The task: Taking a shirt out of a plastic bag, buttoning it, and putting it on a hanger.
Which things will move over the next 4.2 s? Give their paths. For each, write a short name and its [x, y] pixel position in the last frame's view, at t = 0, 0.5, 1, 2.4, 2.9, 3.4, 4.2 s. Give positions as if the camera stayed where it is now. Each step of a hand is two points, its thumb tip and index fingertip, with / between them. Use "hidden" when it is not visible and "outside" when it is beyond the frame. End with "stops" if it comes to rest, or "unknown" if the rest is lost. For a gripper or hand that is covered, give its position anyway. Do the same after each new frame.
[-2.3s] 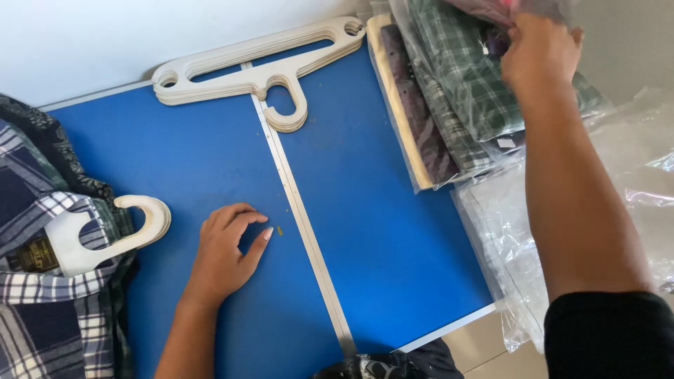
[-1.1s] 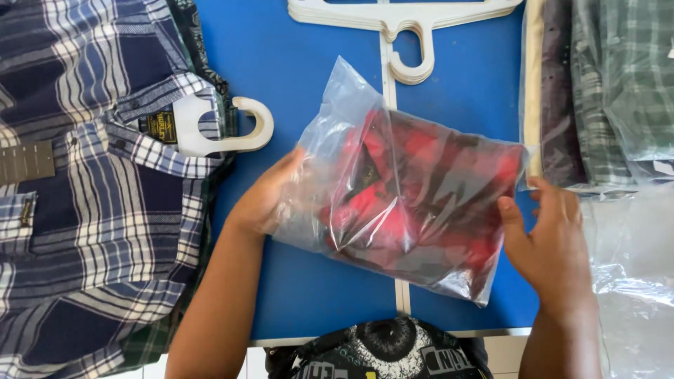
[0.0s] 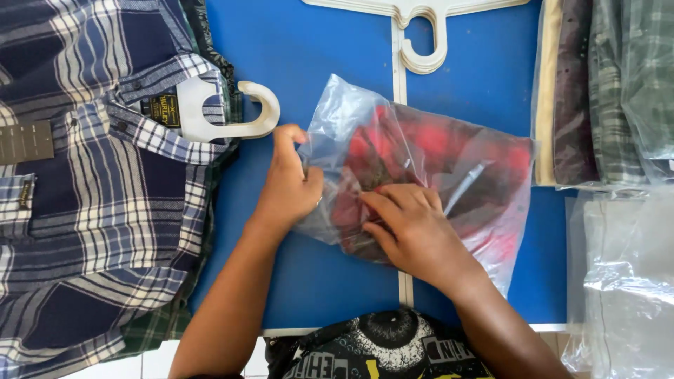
red and black plaid shirt: [437, 179] [431, 195] [424, 194] [332, 165] [415, 167] [563, 170] [563, 170]
clear plastic bag: [416, 184] [411, 188] [405, 190] [536, 250] [635, 285] [636, 268] [621, 257]
left hand: [314, 171]/[306, 141] [349, 184]/[336, 174] [352, 179]/[322, 140] [219, 101]/[239, 105] unknown
right hand: [367, 226]/[363, 195] [526, 187]/[566, 171] [516, 189]/[518, 165] outside outside outside outside

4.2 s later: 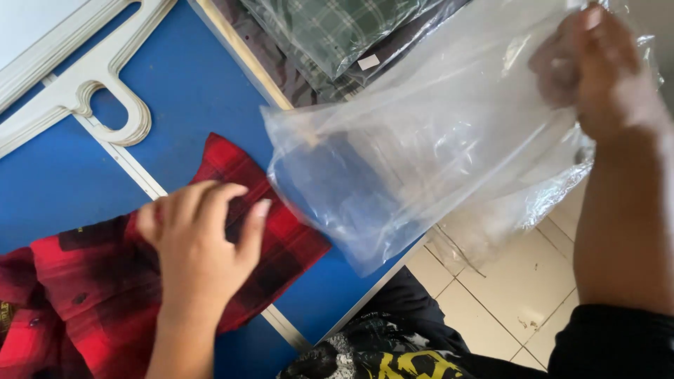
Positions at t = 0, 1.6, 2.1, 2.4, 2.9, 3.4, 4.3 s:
red and black plaid shirt: [132, 279] [131, 280] [158, 293] [117, 361] [140, 359] outside outside
clear plastic bag: [437, 137] [458, 137] stops
left hand: [257, 201]/[237, 191] [324, 266]/[278, 214] [269, 341]/[250, 339] [97, 302]/outside [104, 344]/[108, 335] outside/[145, 378] outside
right hand: [577, 18]/[565, 47] [509, 136]/[528, 80] [287, 242]/[274, 186] [281, 329]/[282, 313] [240, 235]/[212, 187] [227, 345]/[272, 295] [157, 187]/[107, 170]

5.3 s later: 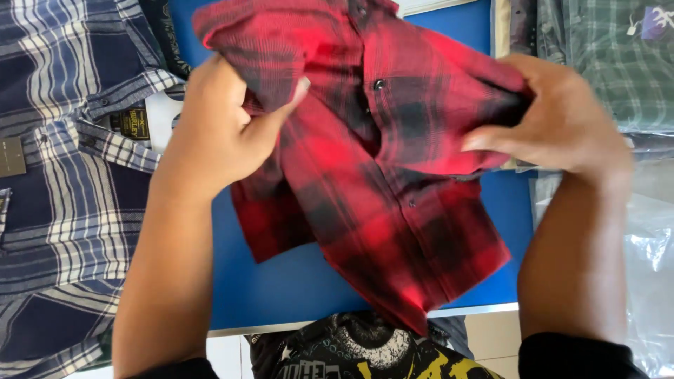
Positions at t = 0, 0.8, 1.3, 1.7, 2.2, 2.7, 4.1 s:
red and black plaid shirt: [369, 147] [395, 145] [392, 120] [367, 111] [368, 125] [371, 139] [359, 176]
left hand: [304, 88]/[282, 97] [259, 142]/[271, 130] [244, 67]/outside [329, 168]/[299, 155] [304, 210]/[311, 175] [300, 215]/[317, 203] [367, 274]/[359, 222]
right hand: [487, 133]/[462, 80] [590, 118]/[574, 126] unknown

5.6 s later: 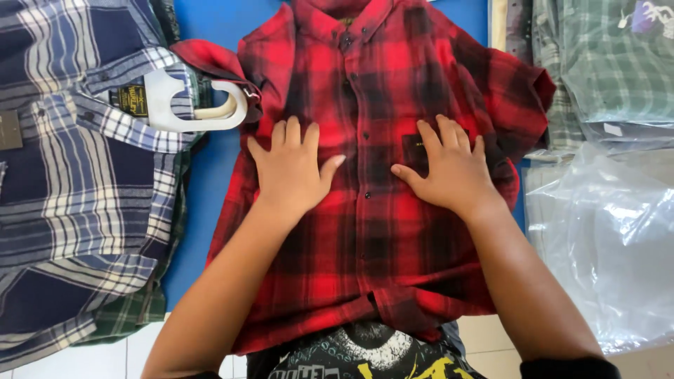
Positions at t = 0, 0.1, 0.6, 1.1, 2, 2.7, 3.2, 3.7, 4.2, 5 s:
red and black plaid shirt: [363, 174] [363, 174] [363, 174] [365, 158] [366, 156] [367, 152] stops
left hand: [337, 156]/[314, 126] [336, 136]/[321, 123] [331, 50]/[345, 12] [347, 49]/[351, 26] [361, 41]/[362, 25] [334, 11]/[333, 3] [332, 9]/outside [373, 63]/[362, 44] [351, 47]/[354, 36] [339, 6]/[326, 36]
right hand: [394, 163]/[422, 123] [397, 150]/[419, 117] [370, 63]/[366, 38] [356, 50]/[360, 33] [387, 34]/[380, 41] [377, 40]/[368, 37] [373, 51]/[375, 47] [385, 43]/[382, 48] [393, 41]/[388, 38] [399, 33]/[399, 6]

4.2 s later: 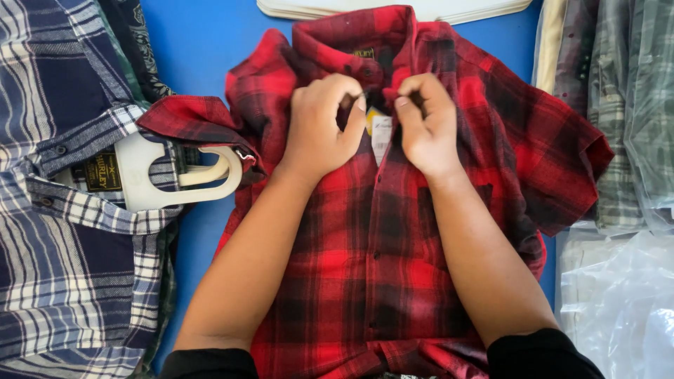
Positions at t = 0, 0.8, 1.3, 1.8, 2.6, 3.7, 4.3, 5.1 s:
red and black plaid shirt: [377, 200] [379, 199] [380, 201] [377, 202] [380, 215] [374, 222] [378, 222] [378, 215]
left hand: [360, 107]/[363, 97] [349, 71]/[335, 99] [395, 119]/[375, 122] [357, 130]/[378, 98] [363, 165]/[361, 152] [371, 205]/[368, 187] [373, 196]/[367, 181] [363, 161]/[366, 153]
right hand: [404, 98]/[399, 96] [411, 93]/[412, 68] [407, 99]/[409, 63] [372, 138]/[389, 118] [365, 192]/[385, 175] [381, 197]/[386, 199] [394, 197]/[399, 188] [396, 159]/[394, 146]

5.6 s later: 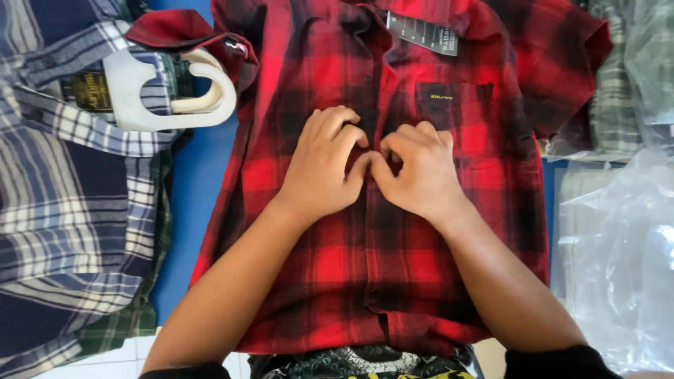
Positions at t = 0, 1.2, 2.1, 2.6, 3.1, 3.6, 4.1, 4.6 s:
red and black plaid shirt: [374, 163] [376, 163] [367, 179] [366, 177] [366, 175] [366, 175] [371, 167] [373, 161]
left hand: [366, 159]/[359, 148] [364, 184]/[371, 175] [367, 217]/[356, 205] [359, 212]/[362, 210] [358, 212]/[364, 211] [341, 195]/[348, 195] [370, 188]/[366, 137] [381, 211]/[361, 176]
right hand: [369, 161]/[386, 165] [388, 152]/[397, 152] [369, 184]/[395, 195] [366, 214]/[375, 215] [371, 209]/[372, 216] [381, 211]/[389, 214] [384, 141]/[402, 102] [389, 183]/[407, 155]

